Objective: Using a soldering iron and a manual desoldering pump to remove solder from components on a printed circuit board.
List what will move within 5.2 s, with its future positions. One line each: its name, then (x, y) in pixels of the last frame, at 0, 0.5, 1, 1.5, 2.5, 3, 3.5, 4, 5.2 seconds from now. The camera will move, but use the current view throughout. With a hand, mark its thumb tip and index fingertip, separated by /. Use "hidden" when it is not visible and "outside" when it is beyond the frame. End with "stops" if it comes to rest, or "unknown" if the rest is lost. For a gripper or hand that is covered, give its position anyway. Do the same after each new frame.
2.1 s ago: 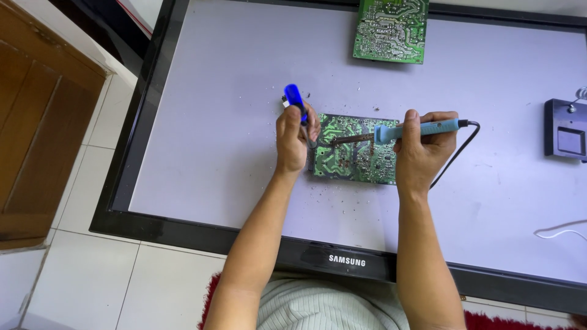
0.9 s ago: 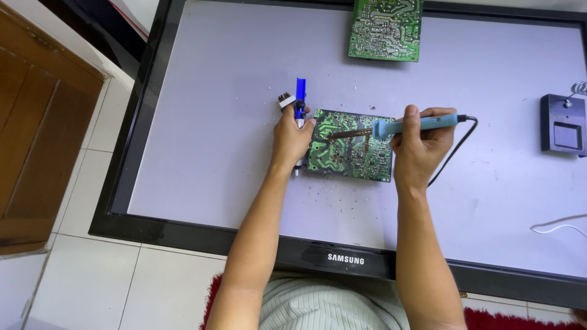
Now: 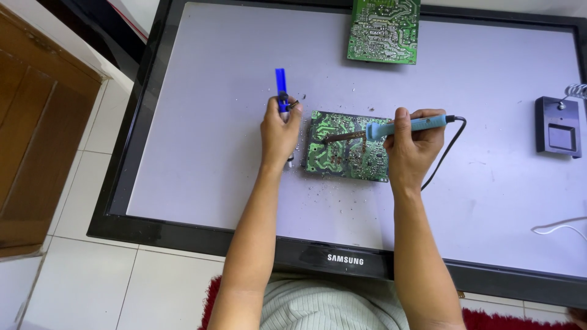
light blue soldering iron: (393, 129) (403, 127) (399, 128) (398, 128) (392, 130) (393, 134) (408, 129) (403, 120) (398, 122)
blue and silver desoldering pump: (285, 114) (269, 114) (274, 111) (278, 106) (280, 103) (289, 104) (308, 107) (313, 110) (280, 114)
left hand: (297, 106)/(292, 105) (252, 103)/(286, 122) (266, 98)/(293, 114) (278, 98)/(293, 102) (294, 99)/(289, 92) (302, 100)/(301, 94) (322, 105)/(321, 99) (327, 111)/(328, 109) (277, 102)/(291, 127)
right hand: (405, 108)/(409, 118) (415, 107)/(420, 117) (412, 107)/(417, 118) (412, 108)/(416, 118) (399, 114)/(413, 115) (402, 126)/(419, 109) (431, 106)/(441, 108) (417, 106)/(435, 104) (409, 104)/(433, 103)

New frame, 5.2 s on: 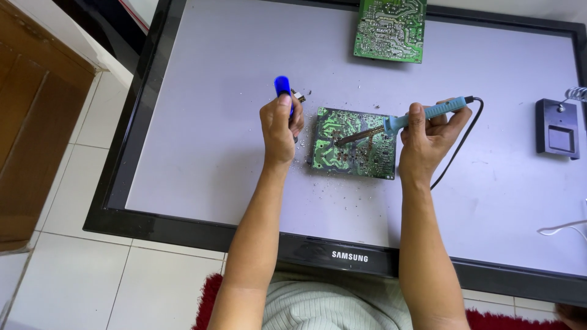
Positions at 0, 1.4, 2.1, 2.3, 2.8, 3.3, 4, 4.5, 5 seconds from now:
blue and silver desoldering pump: (289, 108) (302, 100) (303, 99) (308, 99) (318, 103) (326, 106) (291, 113) (284, 104) (287, 99)
left hand: (287, 96)/(299, 122) (316, 96)/(314, 92) (316, 96)/(316, 92) (321, 98)/(319, 94) (334, 102)/(331, 96) (342, 109)/(339, 104) (268, 106)/(298, 119) (283, 95)/(297, 110) (295, 92)/(299, 90)
right hand: (418, 102)/(442, 101) (433, 106)/(446, 104) (420, 106)/(441, 104) (419, 105)/(442, 103) (418, 109)/(441, 106) (431, 109)/(449, 110) (424, 107)/(441, 106) (418, 113)/(441, 105) (414, 124)/(440, 109)

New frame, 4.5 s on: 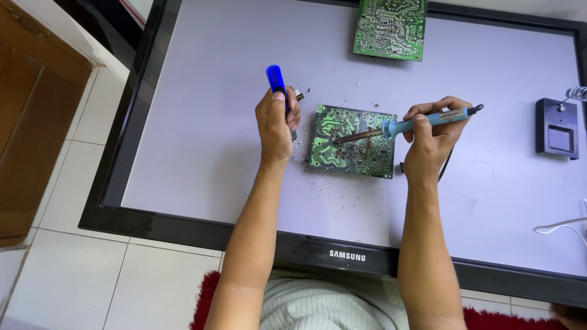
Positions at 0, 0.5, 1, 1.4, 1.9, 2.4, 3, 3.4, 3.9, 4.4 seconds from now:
light blue soldering iron: (407, 126) (405, 130) (413, 125) (416, 125) (414, 125) (411, 129) (410, 132) (407, 135) stops
blue and silver desoldering pump: (283, 102) (286, 97) (317, 102) (329, 108) (295, 109) (281, 106) (285, 98) (295, 96) (313, 100) (318, 102)
left hand: (282, 93)/(296, 108) (294, 90)/(298, 88) (334, 103)/(333, 98) (346, 111)/(345, 112) (275, 102)/(303, 119) (276, 93)/(293, 116) (279, 88)/(297, 94) (307, 91)/(308, 86) (329, 98)/(328, 90) (333, 100)/(331, 93)
right hand: (418, 112)/(442, 105) (414, 123)/(440, 109) (427, 110)/(449, 108) (432, 107)/(452, 107) (429, 107)/(448, 107) (424, 114)/(450, 107) (418, 122)/(448, 109) (411, 127)/(442, 113) (407, 131)/(437, 115) (406, 133)/(436, 116)

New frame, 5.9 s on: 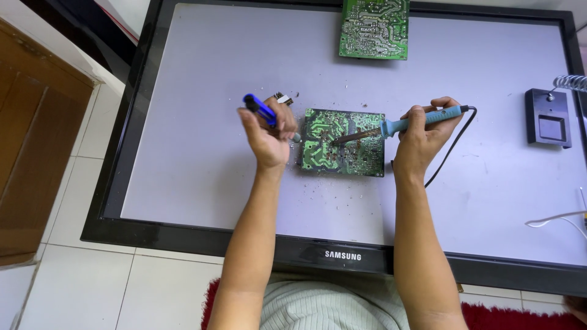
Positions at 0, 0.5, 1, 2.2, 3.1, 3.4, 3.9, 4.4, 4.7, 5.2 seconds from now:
light blue soldering iron: (405, 124) (404, 123) (403, 122) (402, 120) (410, 122) (409, 122) (406, 124) (401, 126) (391, 130) (401, 134)
blue and silver desoldering pump: (271, 116) (266, 106) (279, 103) (306, 107) (325, 112) (312, 104) (273, 113) (282, 105) (286, 105) (309, 108)
left hand: (239, 113)/(277, 127) (262, 95)/(278, 102) (287, 97)/(287, 91) (320, 105)/(316, 97) (340, 111)/(336, 106) (327, 106)/(328, 102) (260, 100)/(284, 124) (280, 96)/(297, 101) (298, 100)/(300, 95) (325, 106)/(323, 99)
right hand: (415, 106)/(436, 100) (411, 108)/(435, 97) (409, 107)/(434, 96) (412, 102)/(431, 98) (424, 99)/(441, 97) (423, 99)/(438, 97) (414, 103)/(438, 94) (404, 109)/(428, 100) (389, 113)/(409, 107) (399, 124)/(421, 115)

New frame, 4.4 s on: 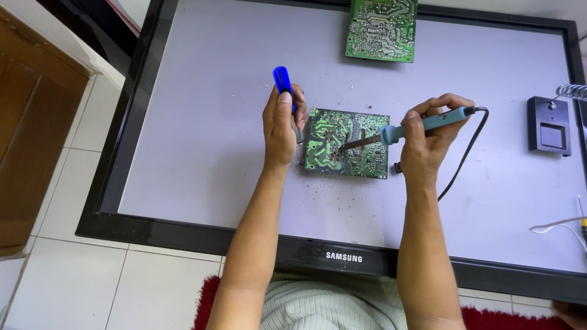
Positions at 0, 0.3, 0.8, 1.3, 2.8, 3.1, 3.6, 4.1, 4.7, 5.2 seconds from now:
light blue soldering iron: (408, 129) (398, 133) (407, 137) (409, 139) (423, 132) (414, 131) (418, 127) (415, 126) (417, 124) (411, 123)
blue and silver desoldering pump: (289, 104) (294, 104) (317, 108) (320, 110) (334, 114) (297, 115) (295, 106) (301, 114) (299, 117) (296, 113)
left hand: (287, 94)/(304, 100) (307, 99)/(308, 94) (333, 107)/(331, 99) (337, 109)/(334, 101) (350, 118)/(349, 114) (285, 112)/(307, 126) (294, 96)/(313, 104) (315, 102)/(312, 103) (309, 118)/(307, 110) (303, 112)/(302, 104)
right hand: (411, 112)/(437, 104) (396, 116)/(417, 110) (406, 127)/(429, 118) (404, 133)/(427, 120) (443, 110)/(451, 116) (430, 110)/(437, 113) (427, 113)/(437, 112) (425, 111)/(435, 112) (429, 111)/(439, 112) (421, 111)/(431, 112)

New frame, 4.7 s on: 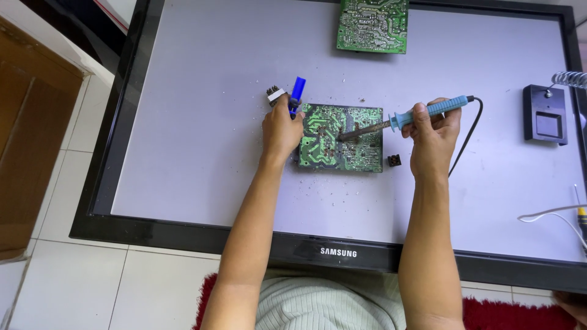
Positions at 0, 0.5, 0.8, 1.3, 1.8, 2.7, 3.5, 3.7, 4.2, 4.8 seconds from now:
blue and silver desoldering pump: (292, 113) (289, 109) (289, 108) (289, 101) (296, 101) (297, 106) (301, 108) (303, 109) (306, 110) (319, 110)
left hand: (302, 114)/(300, 106) (295, 108)/(294, 100) (297, 105)/(293, 98) (298, 92)/(294, 85) (315, 94)/(308, 81) (314, 101)/(303, 87) (317, 105)/(307, 90) (320, 106)/(308, 91) (322, 106)/(313, 95) (335, 109)/(327, 99)
right hand: (421, 103)/(432, 104) (413, 103)/(423, 104) (410, 101)/(424, 102) (408, 95)/(425, 98) (415, 100)/(427, 106) (413, 102)/(425, 101) (404, 106)/(422, 99) (404, 108)/(423, 101) (404, 107)/(422, 101) (424, 97)/(438, 100)

